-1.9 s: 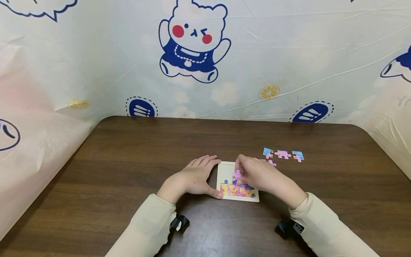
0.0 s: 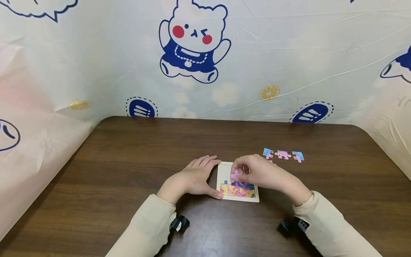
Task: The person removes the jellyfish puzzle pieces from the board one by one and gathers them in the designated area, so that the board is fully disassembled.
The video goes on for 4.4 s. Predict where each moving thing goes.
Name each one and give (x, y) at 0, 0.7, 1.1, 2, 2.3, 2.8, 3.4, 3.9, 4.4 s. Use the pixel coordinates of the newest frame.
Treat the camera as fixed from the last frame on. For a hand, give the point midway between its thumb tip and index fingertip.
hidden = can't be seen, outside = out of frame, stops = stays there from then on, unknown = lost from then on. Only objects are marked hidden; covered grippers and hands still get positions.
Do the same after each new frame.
pink and purple center puzzle piece: (236, 178) (235, 178) (238, 177) (263, 161) (272, 159) (281, 163) stops
right hand: (229, 178) (228, 178) (230, 178) (256, 160) (264, 159) (274, 160) (275, 161) (274, 160) (265, 155)

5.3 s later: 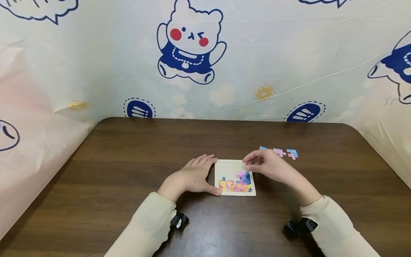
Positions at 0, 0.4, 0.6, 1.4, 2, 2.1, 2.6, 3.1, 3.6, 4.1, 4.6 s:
pink and dark blue edge puzzle piece: (244, 178) (244, 178) (244, 177) (245, 176) (246, 174) (249, 170) (263, 162) (277, 159) (287, 159) (292, 162) (292, 162)
right hand: (239, 166) (239, 174) (238, 177) (239, 177) (243, 172) (245, 170) (259, 162) (272, 157) (282, 157) (289, 161) (288, 160)

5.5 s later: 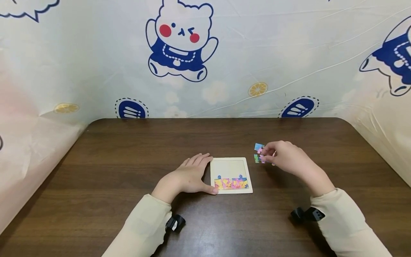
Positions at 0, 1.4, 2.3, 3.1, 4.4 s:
right hand: (256, 158) (219, 177) (217, 182) (217, 181) (220, 178)

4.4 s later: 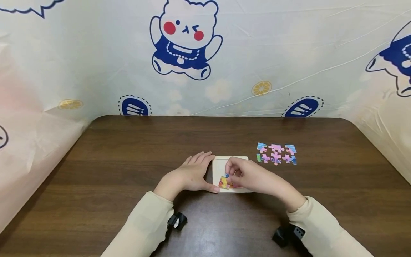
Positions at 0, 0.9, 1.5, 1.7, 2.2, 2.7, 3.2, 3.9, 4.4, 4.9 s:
yellow corner puzzle piece with blue tab: (225, 182) (248, 167) (261, 160) (264, 163) (265, 168) stops
right hand: (223, 177) (246, 162) (259, 157) (260, 159) (260, 164) (260, 165) (252, 165) (232, 174) (226, 182) (227, 183)

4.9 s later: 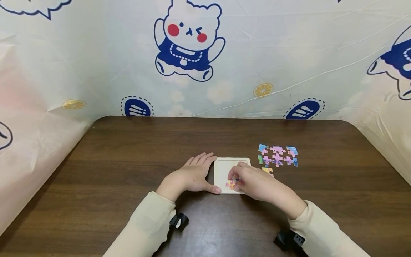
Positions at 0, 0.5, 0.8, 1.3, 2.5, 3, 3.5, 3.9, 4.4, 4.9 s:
yellow and pink edge puzzle piece: (233, 184) (234, 184) (234, 184) (234, 183) (255, 170) (269, 168) (282, 172) stops
right hand: (229, 184) (229, 183) (229, 183) (229, 183) (247, 169) (260, 165) (273, 170) (274, 171) (268, 166) (255, 169)

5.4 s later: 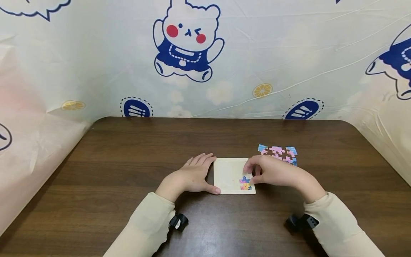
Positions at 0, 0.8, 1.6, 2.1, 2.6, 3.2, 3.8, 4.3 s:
blue, pink and yellow corner puzzle piece: (245, 184) (245, 184) (245, 183) (248, 178) (264, 174) (287, 170) (296, 172) (297, 174)
right hand: (243, 179) (238, 182) (238, 182) (243, 176) (258, 172) (279, 167) (288, 169) (289, 169)

